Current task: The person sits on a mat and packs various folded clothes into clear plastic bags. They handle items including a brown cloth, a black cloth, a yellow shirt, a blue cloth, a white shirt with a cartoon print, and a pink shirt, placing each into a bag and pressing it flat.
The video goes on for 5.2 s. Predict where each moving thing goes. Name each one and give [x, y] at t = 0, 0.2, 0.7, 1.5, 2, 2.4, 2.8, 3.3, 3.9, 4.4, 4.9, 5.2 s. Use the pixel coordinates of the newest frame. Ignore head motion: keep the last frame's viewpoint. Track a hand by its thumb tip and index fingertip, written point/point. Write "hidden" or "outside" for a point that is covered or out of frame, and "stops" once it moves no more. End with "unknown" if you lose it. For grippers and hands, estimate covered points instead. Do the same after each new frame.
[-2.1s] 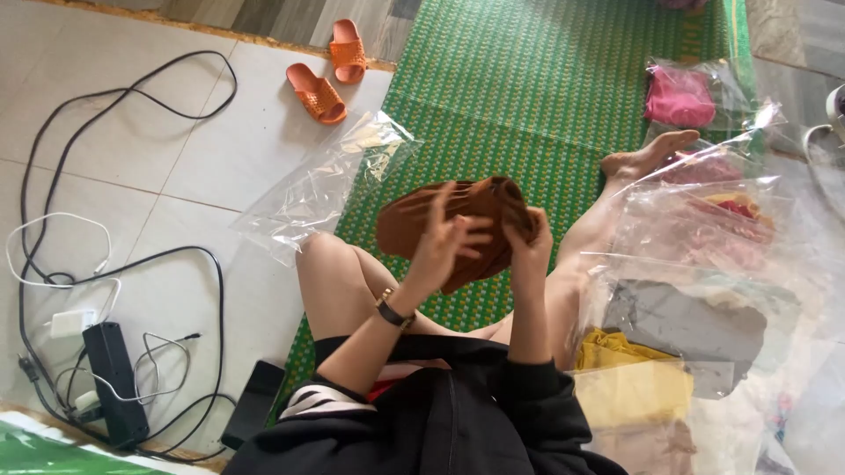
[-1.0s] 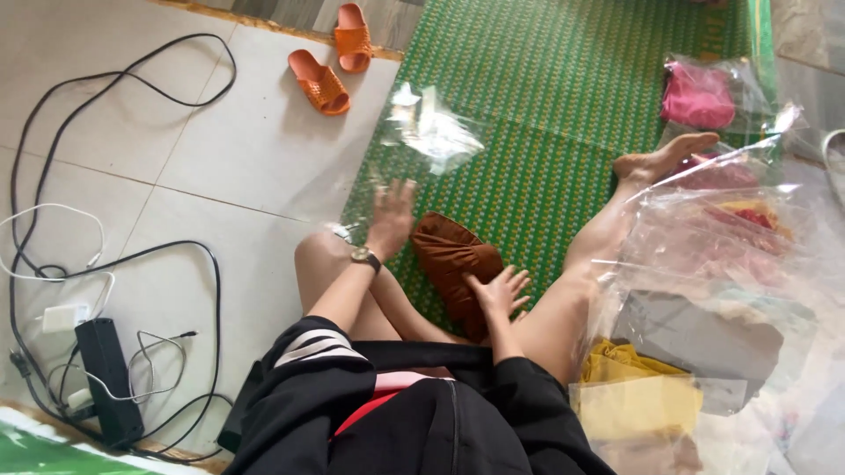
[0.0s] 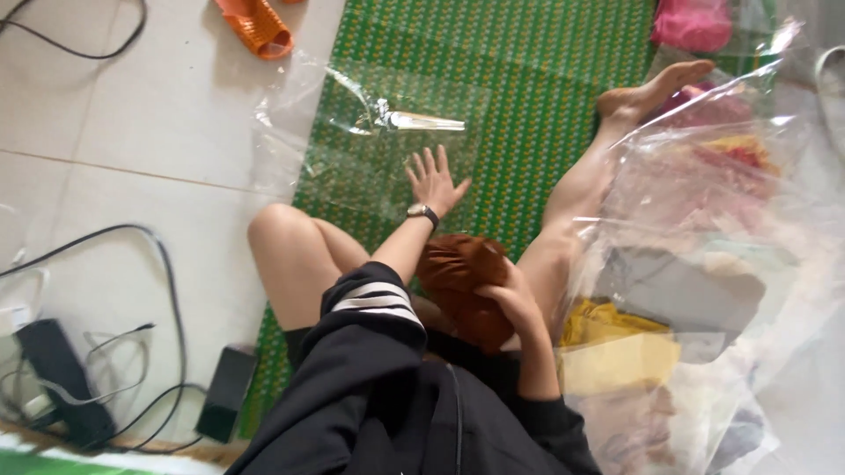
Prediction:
brown cloth: [465, 284] [503, 254] [516, 199] [440, 222] [426, 186] [426, 186] [426, 186] [426, 186] [486, 190] [482, 212] [471, 213] [471, 213]
clear plastic bag: [370, 142] [359, 142] [356, 139] [415, 197] [423, 193] [432, 223] [432, 223] [463, 234] [479, 200] [474, 212] [472, 223] [472, 223]
left hand: [467, 184]/[440, 147] [446, 188]/[441, 140] [410, 181]/[408, 168] [501, 299]/[514, 273] [466, 281]/[470, 263] [410, 281]/[413, 266] [379, 288]/[397, 263] [381, 273]/[410, 250] [403, 243]/[404, 247] [402, 242]/[403, 253] [465, 253]/[473, 229] [475, 242]/[471, 214]
right hand: [472, 289]/[478, 257] [515, 269]/[533, 243] [528, 213]/[542, 197] [448, 208]/[464, 180] [457, 308]/[453, 302] [516, 211]/[524, 210] [511, 230]/[515, 234] [543, 263]/[532, 252] [550, 250]/[554, 248] [520, 252]/[555, 232] [459, 237]/[475, 210] [469, 241]/[481, 209]

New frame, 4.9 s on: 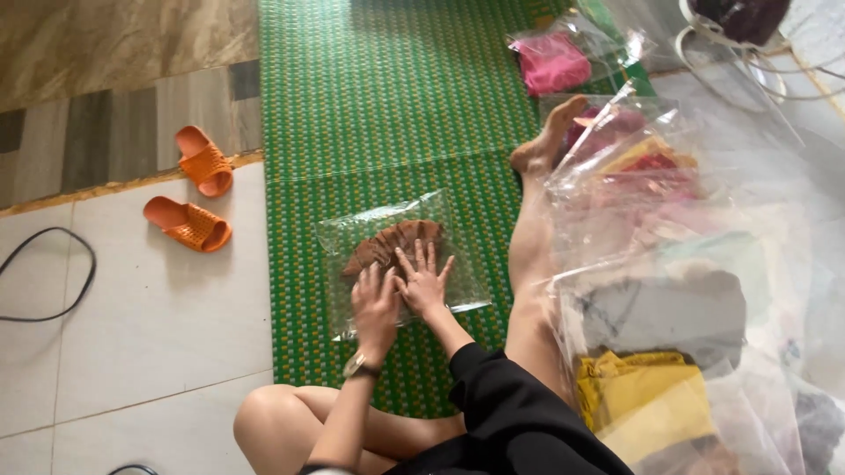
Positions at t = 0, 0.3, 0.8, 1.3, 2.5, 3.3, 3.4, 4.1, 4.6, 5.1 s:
brown cloth: [393, 257] [393, 257] [393, 257] [393, 257] [393, 257] [387, 284] [384, 290] [161, 371] stops
clear plastic bag: [401, 264] [401, 264] [401, 264] [401, 264] [401, 264] [389, 285] [377, 284] [175, 367] stops
black shorts: [660, 317] [660, 317] [660, 317] [660, 317] [660, 317] [660, 317] [660, 317] [665, 278] [439, 270] [360, 286]
clear plastic bag: [657, 313] [657, 313] [657, 313] [657, 313] [657, 313] [657, 313] [657, 313] [652, 279] [434, 267] [367, 293]
left hand: [397, 295]/[392, 271] [406, 280]/[393, 257] [405, 279]/[392, 258] unknown
right hand: [395, 281]/[397, 252] [404, 280]/[400, 249] [403, 280]/[401, 252] [404, 280]/[401, 252] [401, 292]/[398, 262] [424, 303]/[430, 281] [445, 293]/[450, 280] [545, 273]/[537, 268] [382, 357]/[389, 366] [419, 302]/[444, 289]

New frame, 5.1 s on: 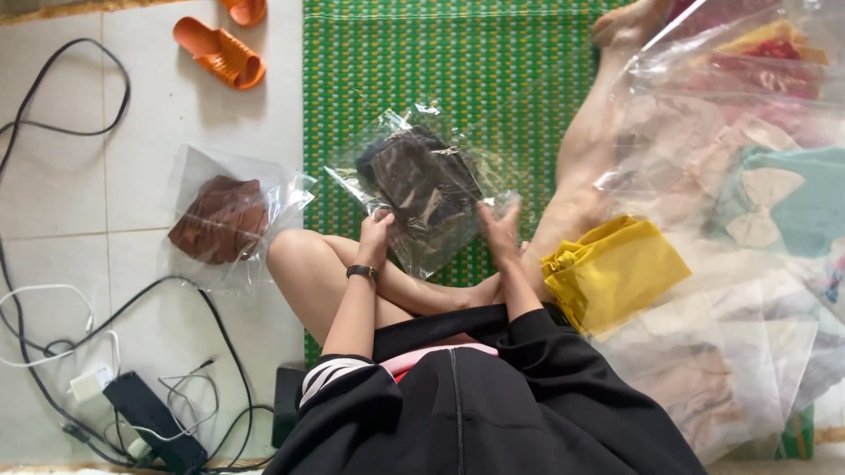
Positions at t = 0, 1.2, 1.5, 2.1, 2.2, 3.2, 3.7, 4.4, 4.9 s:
black shorts: [420, 181] [395, 250] [422, 209] [334, 175] [325, 159] [402, 222] [384, 254] [425, 296] [377, 233]
clear plastic bag: [422, 189] [415, 214] [499, 166] [425, 161] [405, 171] [228, 184] [342, 66] stops
left hand: [396, 215]/[395, 213] [402, 233]/[412, 212] [377, 218]/[387, 214] [353, 180]/[361, 179] [350, 185]/[357, 168] [155, 285]/[143, 290] [413, 253]/[418, 206] [426, 247]/[427, 242] [321, 187]/[320, 181]
right hand: [473, 206]/[501, 196] [548, 102]/[536, 46] [618, 137]/[619, 135] [499, 173]/[501, 161] [483, 176]/[480, 168] [425, 231]/[441, 199] [428, 264]/[416, 231] [432, 268]/[417, 220] [437, 203]/[444, 195]

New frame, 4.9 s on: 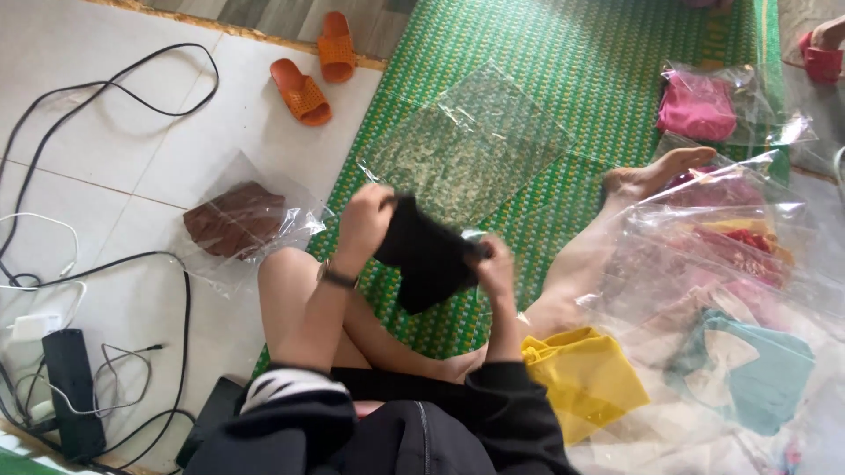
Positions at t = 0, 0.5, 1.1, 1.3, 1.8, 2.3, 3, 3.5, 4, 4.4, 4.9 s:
black shorts: [425, 253] [465, 171] [430, 238] [423, 237] [415, 239] [399, 270] [417, 290] [429, 282] [432, 331] [498, 301] [491, 297]
clear plastic bag: [465, 152] [465, 152] [465, 152] [465, 152] [465, 152] [465, 152] [493, 143] [460, 177] [432, 159] [432, 161] [433, 174]
left hand: [395, 205]/[397, 200] [381, 206]/[386, 197] [446, 286]/[444, 274] [440, 292]/[433, 284] [395, 272]/[395, 272] [454, 245]/[446, 212] [466, 239]/[461, 233] [364, 204]/[363, 202] [444, 266]/[442, 231] [454, 264]/[438, 238] [432, 249]/[431, 244]
right hand: [468, 260]/[476, 255] [491, 238]/[487, 231] [483, 280]/[480, 271] [476, 251]/[470, 242] [399, 298]/[409, 259] [412, 304]/[413, 294] [432, 320]/[438, 301] [435, 315]/[437, 299] [451, 331]/[451, 321] [482, 312]/[482, 312] [503, 301]/[502, 299]

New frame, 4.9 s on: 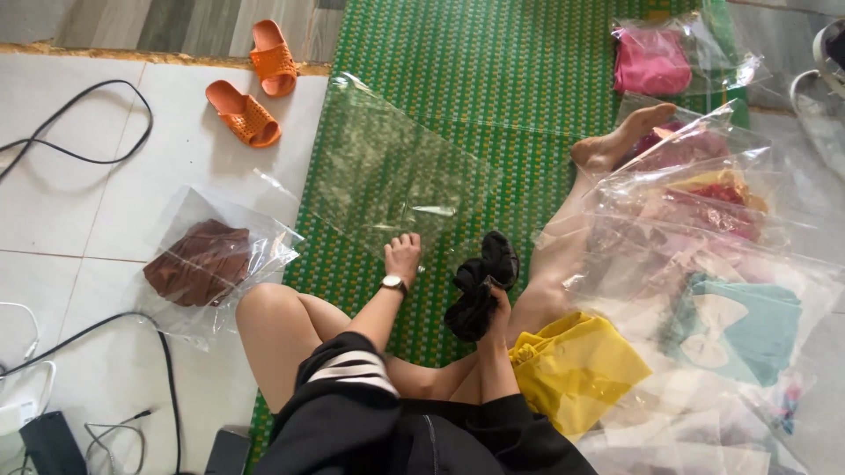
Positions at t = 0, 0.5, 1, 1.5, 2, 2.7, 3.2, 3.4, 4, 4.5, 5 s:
black shorts: [481, 285] [481, 279] [476, 279] [484, 280] [485, 279] [462, 278] [450, 280] [448, 282] [453, 286] [479, 272] [439, 270]
clear plastic bag: [396, 185] [385, 225] [380, 221] [383, 212] [388, 212] [393, 216] [385, 216] [383, 217] [379, 214] [365, 216] [362, 221]
left hand: [411, 243]/[409, 238] [430, 291]/[417, 263] [415, 266]/[411, 249] [414, 268]/[410, 250] [419, 265]/[410, 250] [412, 254]/[408, 249] [443, 275]/[443, 258] [433, 275]/[437, 270] [430, 267]/[432, 264] [425, 263]/[420, 265] [406, 269]/[414, 254]
right hand: [493, 287]/[492, 285] [492, 279]/[491, 278] [486, 279]/[484, 276] [494, 274]/[491, 274] [492, 272]/[492, 275] [451, 276]/[462, 269] [447, 281]/[455, 267] [450, 278]/[454, 272] [469, 281]/[465, 273] [468, 292]/[471, 278] [455, 280]/[455, 259]

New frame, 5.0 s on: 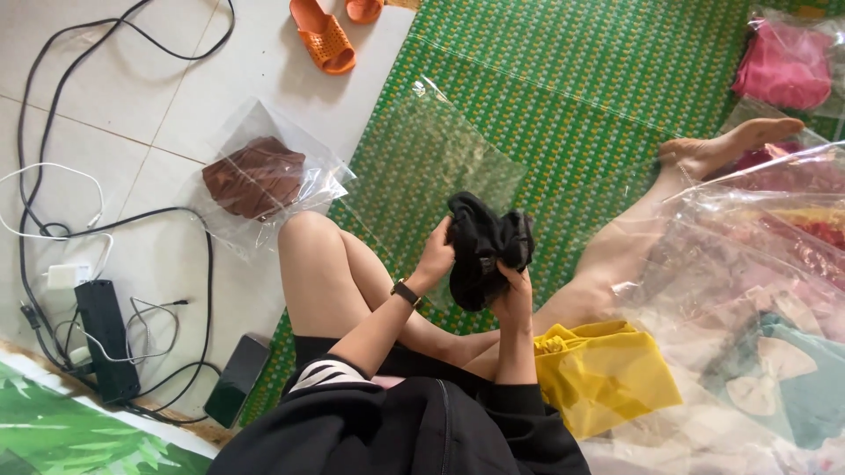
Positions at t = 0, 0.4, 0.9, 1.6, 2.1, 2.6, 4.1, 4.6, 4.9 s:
black shorts: [486, 248] [500, 230] [466, 221] [465, 158] [465, 158] [489, 217] [463, 237] stops
clear plastic bag: [429, 178] [439, 189] [457, 202] [461, 200] [470, 215] [494, 234] [462, 231] stops
left hand: [459, 239]/[471, 226] [473, 224]/[467, 229] [535, 304]/[524, 302] [487, 298]/[486, 297] [421, 233]/[398, 200] [387, 209]/[384, 168] [463, 231]/[462, 208] stops
right hand: [504, 263]/[509, 241] [478, 268]/[483, 257] [463, 296]/[464, 291] [478, 322]/[467, 322] [537, 215]/[570, 200] [612, 223]/[646, 200] [463, 233]/[481, 209] stops

